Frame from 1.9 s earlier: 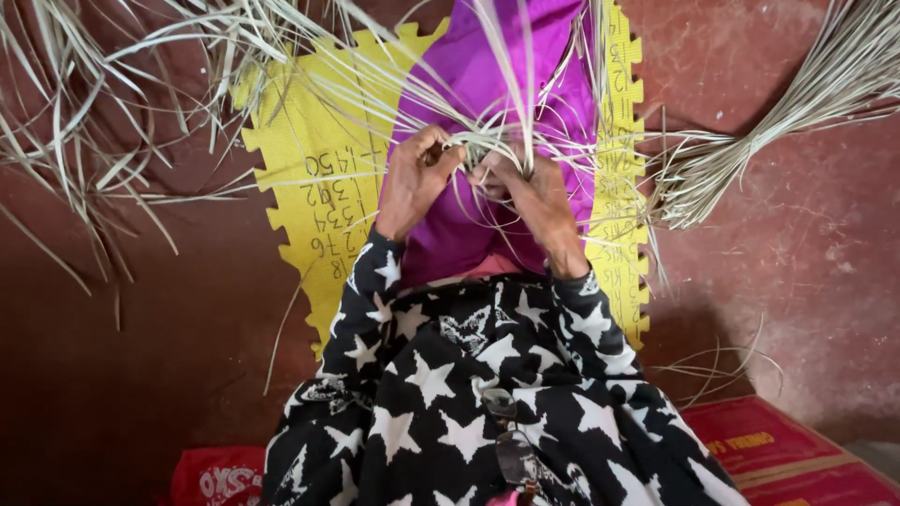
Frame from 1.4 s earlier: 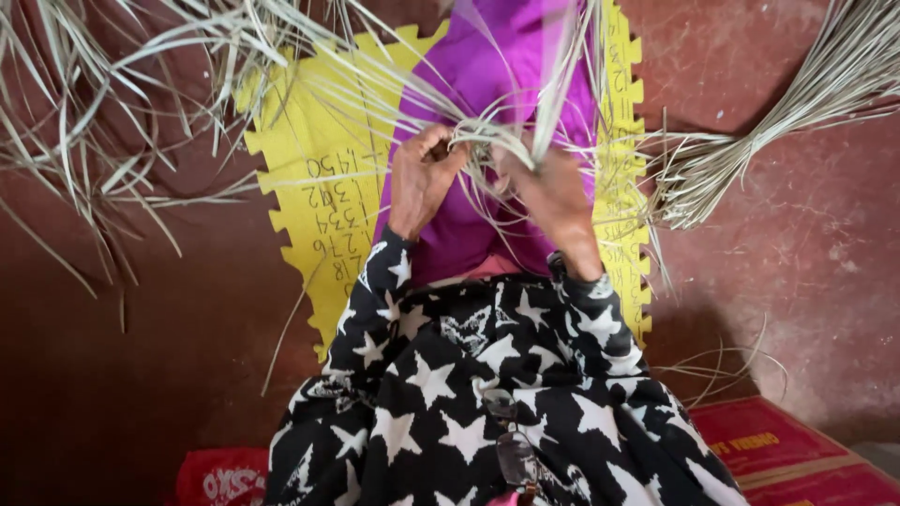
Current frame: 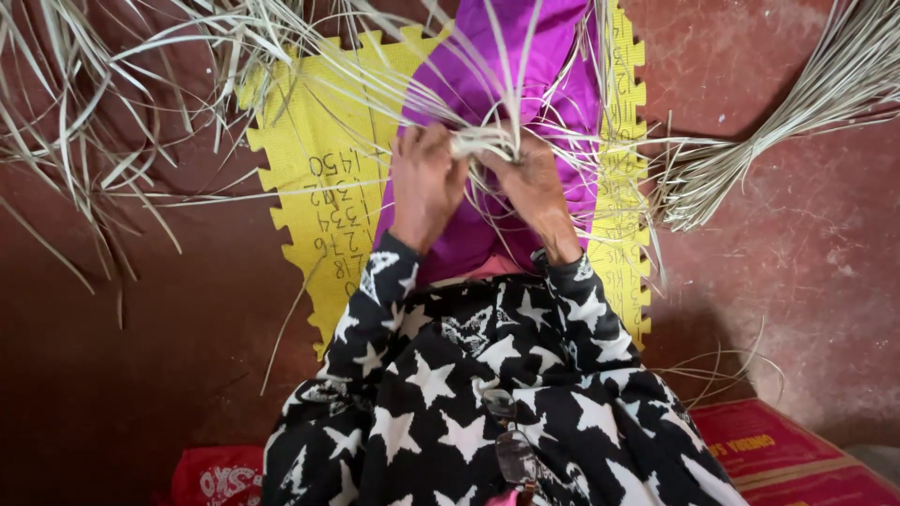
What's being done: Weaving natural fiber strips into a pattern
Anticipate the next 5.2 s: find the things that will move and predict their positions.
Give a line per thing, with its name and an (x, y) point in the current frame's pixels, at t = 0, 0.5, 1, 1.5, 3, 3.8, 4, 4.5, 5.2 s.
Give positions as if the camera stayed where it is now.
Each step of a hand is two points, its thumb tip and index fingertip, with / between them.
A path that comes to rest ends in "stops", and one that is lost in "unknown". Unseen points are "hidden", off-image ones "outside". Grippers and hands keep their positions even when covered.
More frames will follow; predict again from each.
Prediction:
woven fiber piece with long loose ends: (475, 143) (471, 143) (476, 138) (477, 140) (473, 147) (472, 146) (476, 154) stops
single pale fiber strip: hidden hidden hidden hidden (572, 67) (572, 67) (572, 67) (581, 51) (582, 55)
left hand: (464, 154)/(456, 156) (469, 157)/(463, 155) (464, 146)/(454, 159) (476, 147)/(460, 160) outside (479, 145)/(515, 125) (490, 150)/(518, 138) (500, 176)/(525, 167) (510, 177)/(536, 154)
right hand: (483, 161)/(475, 151) (478, 160)/(482, 144) (477, 151)/(478, 154) (525, 215)/(578, 171) (491, 201)/(481, 160) (479, 216)/(483, 174) (501, 194)/(508, 164) (565, 97)/(575, 64) (571, 103)/(566, 100)

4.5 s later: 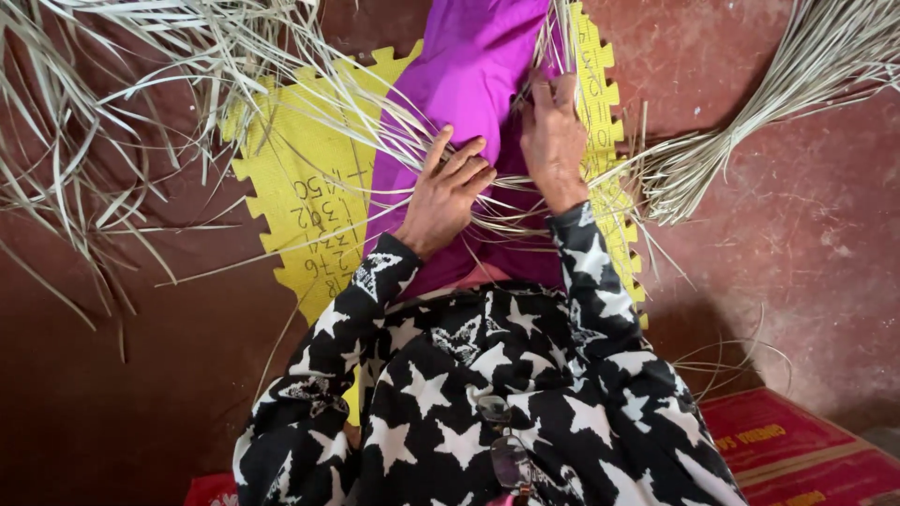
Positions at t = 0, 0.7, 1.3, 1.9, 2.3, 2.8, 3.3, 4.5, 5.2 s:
woven fiber piece with long loose ends: (453, 174) (452, 168) (432, 171) (436, 174) (435, 175) (435, 174) (435, 175) (450, 168) (446, 174)
single pale fiber strip: (540, 56) (535, 61) (513, 106) (505, 110) (505, 110) (506, 106) (508, 106) hidden hidden
left hand: (474, 184)/(498, 173) (483, 184)/(505, 159) (413, 174)/(409, 175) (424, 187)/(425, 185) (420, 190)/(425, 185) (421, 185)/(416, 177) (423, 187)/(418, 186) (433, 176)/(428, 191) (428, 180)/(431, 187)
right hand: (531, 102)/(536, 69) (530, 108)/(527, 105) (504, 141)/(491, 141) (447, 165)/(447, 160) (444, 162)/(446, 158) (442, 162)/(445, 157) (442, 161)/(445, 157) (532, 95)/(532, 84) (476, 168)/(472, 169)

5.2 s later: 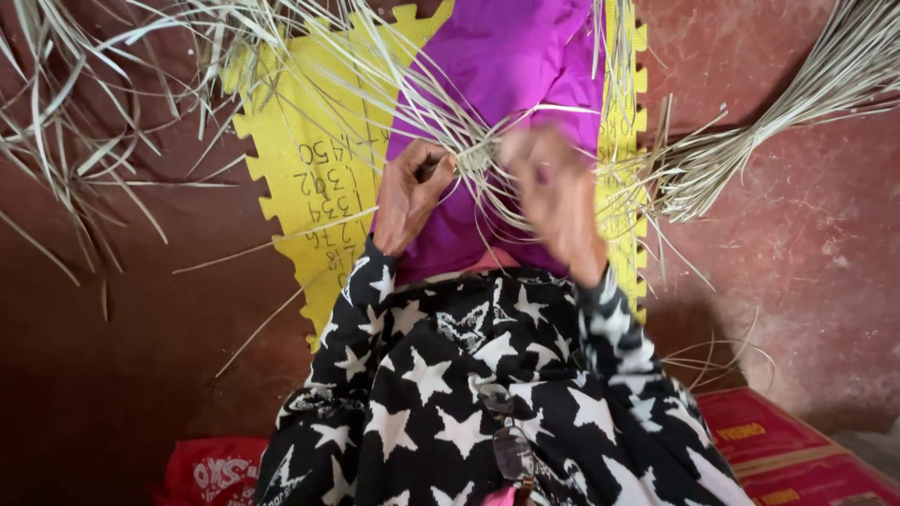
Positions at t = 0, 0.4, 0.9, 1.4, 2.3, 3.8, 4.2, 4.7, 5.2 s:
left hand: (454, 161)/(456, 168) (460, 167)/(461, 166) (464, 165)/(467, 169) (462, 166)/(462, 174) (464, 165)/(460, 173) (467, 159)/(468, 167) (479, 163)/(475, 163) (470, 165)/(464, 158) (474, 164)/(466, 159)
right hand: (508, 152)/(504, 153) (460, 195)/(475, 187) (465, 191)/(481, 188) (455, 147)/(453, 145) (462, 170)/(469, 158) (472, 182)/(481, 184) (458, 146)/(460, 148) (467, 166)/(472, 153) (476, 186)/(480, 181)

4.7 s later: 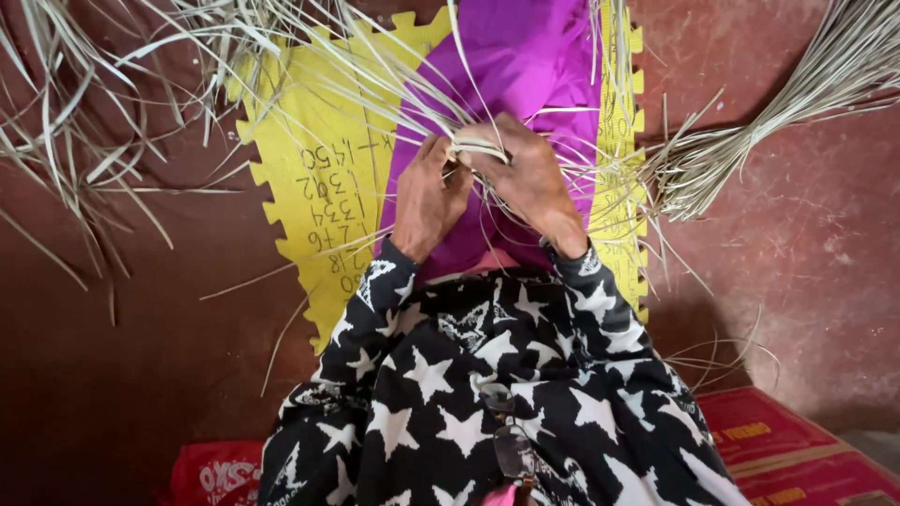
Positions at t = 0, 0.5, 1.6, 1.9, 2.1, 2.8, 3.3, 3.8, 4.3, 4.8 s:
woven fiber piece with long loose ends: (467, 149) (471, 161) (478, 160) (477, 159) (475, 159) (472, 150) (481, 159) stops
right hand: (463, 167)/(467, 154) (472, 186)/(475, 181) (475, 180)/(488, 188) (471, 176)/(479, 169) (475, 176)/(480, 171) (477, 155)/(482, 144) (480, 183)/(481, 175) (492, 190)/(492, 170) (493, 186)/(494, 174) (492, 187)/(501, 189)

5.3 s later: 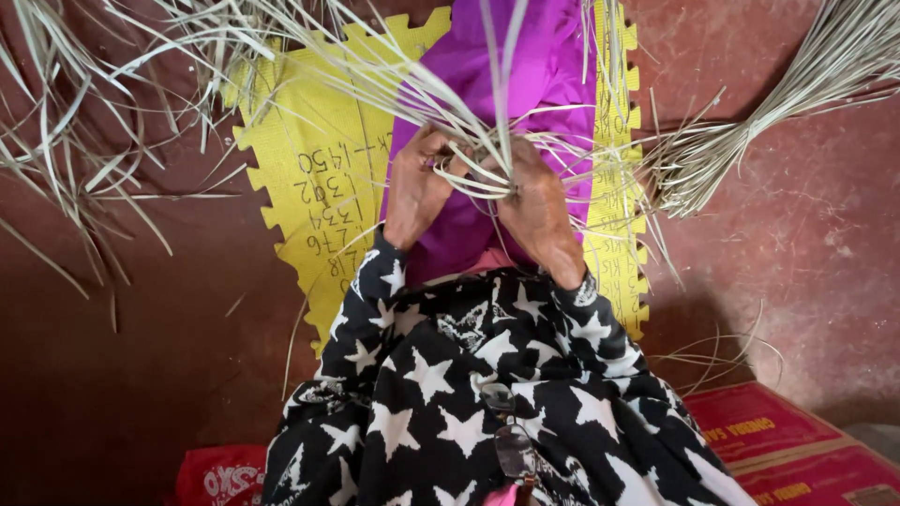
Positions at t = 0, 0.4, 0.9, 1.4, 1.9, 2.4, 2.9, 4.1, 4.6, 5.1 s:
woven fiber piece with long loose ends: (472, 160) (458, 145) (453, 138) (458, 140) (476, 154) (474, 157) (462, 162) (453, 147) (450, 146) (449, 154)
left hand: (473, 154)/(468, 156) (465, 161)/(459, 158) (464, 151)/(469, 138) (459, 154)/(457, 143) (456, 151)/(452, 151) (469, 152)/(459, 158) (451, 157)/(441, 157) (447, 151)/(438, 150) (446, 143)/(454, 137) (445, 166)/(441, 146)
right hand: (491, 184)/(479, 170) (456, 152)/(458, 152) (459, 131)/(464, 124) (462, 129)/(455, 124) (480, 169)/(478, 158) (485, 168)/(483, 173) (473, 190)/(483, 202) (474, 141)/(459, 117) (465, 137)/(470, 125) (463, 209)/(473, 156)

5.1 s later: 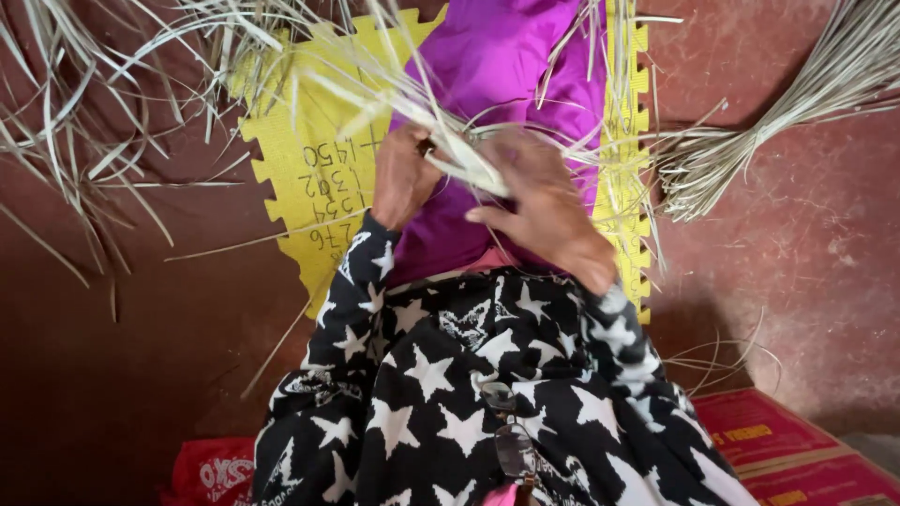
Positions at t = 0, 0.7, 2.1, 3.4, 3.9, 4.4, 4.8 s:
woven fiber piece with long loose ends: (456, 149) (465, 146) (453, 153) (460, 174) (456, 184) (451, 181) (446, 185)
left hand: (450, 161)/(447, 141) (461, 137)/(447, 139) outside (532, 201)/(519, 178) (563, 251)/(562, 220) (555, 239)/(553, 212) (527, 253)/(534, 211)
right hand: (469, 205)/(480, 151) (457, 187)/(471, 148) (490, 276)/(495, 246) (567, 240)/(576, 241) (570, 80)/(595, 68) (550, 114)/(538, 90) (544, 104)/(542, 99)

